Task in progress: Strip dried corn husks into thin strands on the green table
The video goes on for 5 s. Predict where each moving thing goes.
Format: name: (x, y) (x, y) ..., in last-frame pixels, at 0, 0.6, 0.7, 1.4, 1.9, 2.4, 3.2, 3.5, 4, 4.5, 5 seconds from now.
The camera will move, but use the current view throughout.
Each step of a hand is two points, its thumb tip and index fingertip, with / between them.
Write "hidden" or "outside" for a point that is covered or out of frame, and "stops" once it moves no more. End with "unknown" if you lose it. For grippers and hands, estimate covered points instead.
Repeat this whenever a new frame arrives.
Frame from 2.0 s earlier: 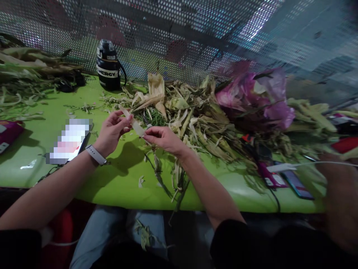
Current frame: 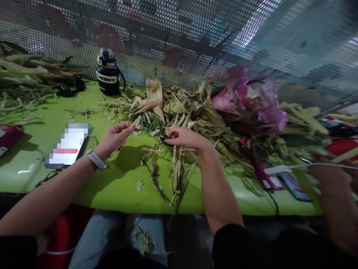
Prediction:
pale corn husk strip: (128, 134) (130, 134) (129, 134) (130, 134) (128, 134) (130, 137) (128, 137) (127, 138) (127, 140) (124, 143) (124, 143)
small black scissors: (163, 138) (165, 133) (165, 135) (165, 137) (164, 140) (157, 138) (158, 139) (156, 140) (156, 139) (154, 137) (151, 137)
right hand: (164, 143)/(169, 142) (162, 138)/(169, 137) (160, 138)/(167, 137) (162, 141)/(169, 140) (157, 145)/(163, 143) (153, 146)/(160, 143) (152, 144)/(157, 143) (151, 146)/(156, 144) (150, 146)/(156, 143) (153, 138)/(156, 138) (149, 140)/(153, 139)

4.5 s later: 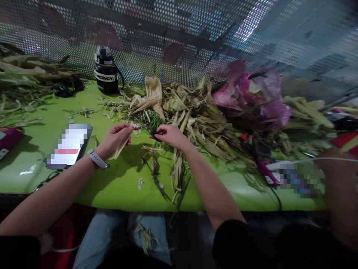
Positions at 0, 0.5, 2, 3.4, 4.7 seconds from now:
pale corn husk strip: (124, 143) (124, 142) (134, 124) (136, 124) (133, 125)
left hand: (136, 128)/(135, 131) (135, 127)/(134, 128) (138, 129)/(136, 132) (143, 133)/(142, 135) (141, 133)/(141, 133)
right hand: (153, 137)/(156, 136) (150, 139)/(153, 138) (140, 140)/(138, 139) (139, 137)/(146, 140) (141, 136)/(148, 139)

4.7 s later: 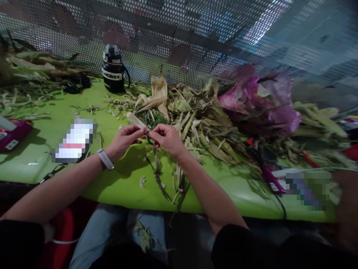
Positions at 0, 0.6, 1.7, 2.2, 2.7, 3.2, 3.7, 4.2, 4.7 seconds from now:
pale corn husk strip: (138, 123) (139, 122) (140, 124) (141, 126) (141, 126) (141, 125) (140, 123) (142, 124) (145, 124)
left hand: (146, 131)/(145, 131) (145, 131)/(143, 137) (146, 136)/(147, 131) (146, 138)/(148, 133) (146, 140)/(149, 133) (148, 139)/(147, 135) (147, 136)/(145, 130) (149, 137)/(149, 131) (149, 140)/(150, 130)
right hand: (145, 134)/(152, 138) (147, 140)/(145, 139) (146, 135)/(150, 132) (146, 143)/(146, 139) (146, 144)/(147, 140) (147, 138)/(149, 138) (147, 135)/(150, 135) (145, 135)/(149, 129) (148, 135)/(146, 123)

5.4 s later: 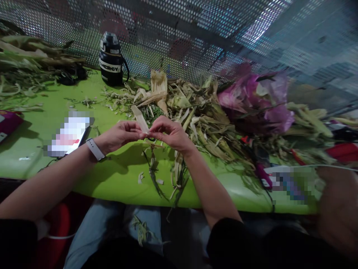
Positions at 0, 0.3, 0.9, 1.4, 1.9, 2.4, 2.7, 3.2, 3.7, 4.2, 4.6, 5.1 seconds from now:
pale corn husk strip: (140, 120) (141, 122) (141, 123) (141, 118) (143, 119) (141, 121) (142, 123) (142, 123) (148, 126) (141, 116) (143, 117) (144, 122)
left hand: (145, 137)/(144, 133) (145, 140)/(146, 136) (144, 137)/(143, 133) (144, 130)/(143, 129) (148, 131)/(146, 131) (147, 131)/(148, 132) (146, 129)/(148, 130) (145, 128)/(148, 127) (147, 130)/(147, 129) (143, 128)/(141, 127) (144, 128)/(144, 128) (146, 129)/(146, 130)
right hand: (150, 136)/(151, 132) (149, 138)/(149, 136) (151, 137)/(150, 135) (150, 127)/(149, 128) (148, 128)/(151, 129) (146, 129)/(148, 119) (147, 130)/(148, 119) (146, 129)/(147, 117) (145, 127)/(149, 116) (148, 129)/(146, 127) (148, 127)/(148, 127) (147, 128)/(149, 119)

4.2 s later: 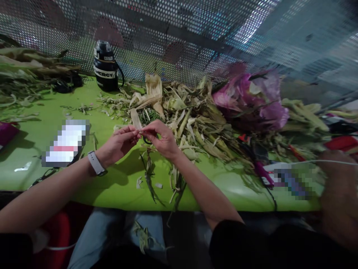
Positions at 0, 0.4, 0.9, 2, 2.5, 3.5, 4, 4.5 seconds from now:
pale corn husk strip: (136, 122) (138, 123) (140, 128) (139, 128) (140, 127) (138, 129) (141, 130) (138, 130)
left hand: (138, 134)/(136, 132) (140, 133)/(140, 133) (142, 134)/(142, 135) (138, 132)/(136, 133) (140, 134)/(139, 136) (136, 132)/(137, 135) (141, 135)/(141, 139) (138, 132)/(138, 135)
right hand: (143, 134)/(141, 132) (143, 132)/(144, 131) (143, 133)/(145, 124) (142, 134)/(142, 132) (142, 133)/(145, 131) (142, 137)/(142, 135) stops

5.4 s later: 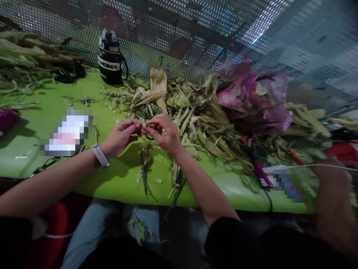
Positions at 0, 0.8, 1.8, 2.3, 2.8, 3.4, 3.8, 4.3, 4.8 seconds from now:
pale corn husk strip: (143, 124) (143, 126) (146, 125) (156, 120) (154, 122) (151, 126) (152, 129) stops
tied sprig of thin husk strands: (147, 161) (147, 161) (147, 161) (147, 161) (147, 140) (145, 146) (147, 149) (146, 143) (147, 144)
left hand: (143, 125)/(142, 128) (146, 126)/(144, 133) (148, 128)/(144, 133) (149, 143)/(145, 132) (147, 141)/(150, 133) (151, 141)/(148, 129) (150, 142)/(147, 133) (151, 137)/(144, 124) (150, 140)/(151, 126)
right hand: (146, 129)/(146, 127) (146, 128)/(148, 130) (148, 129)/(148, 129) (155, 120)/(158, 122) (154, 124)/(156, 124) (153, 128)/(153, 127) (153, 130)/(153, 129) stops

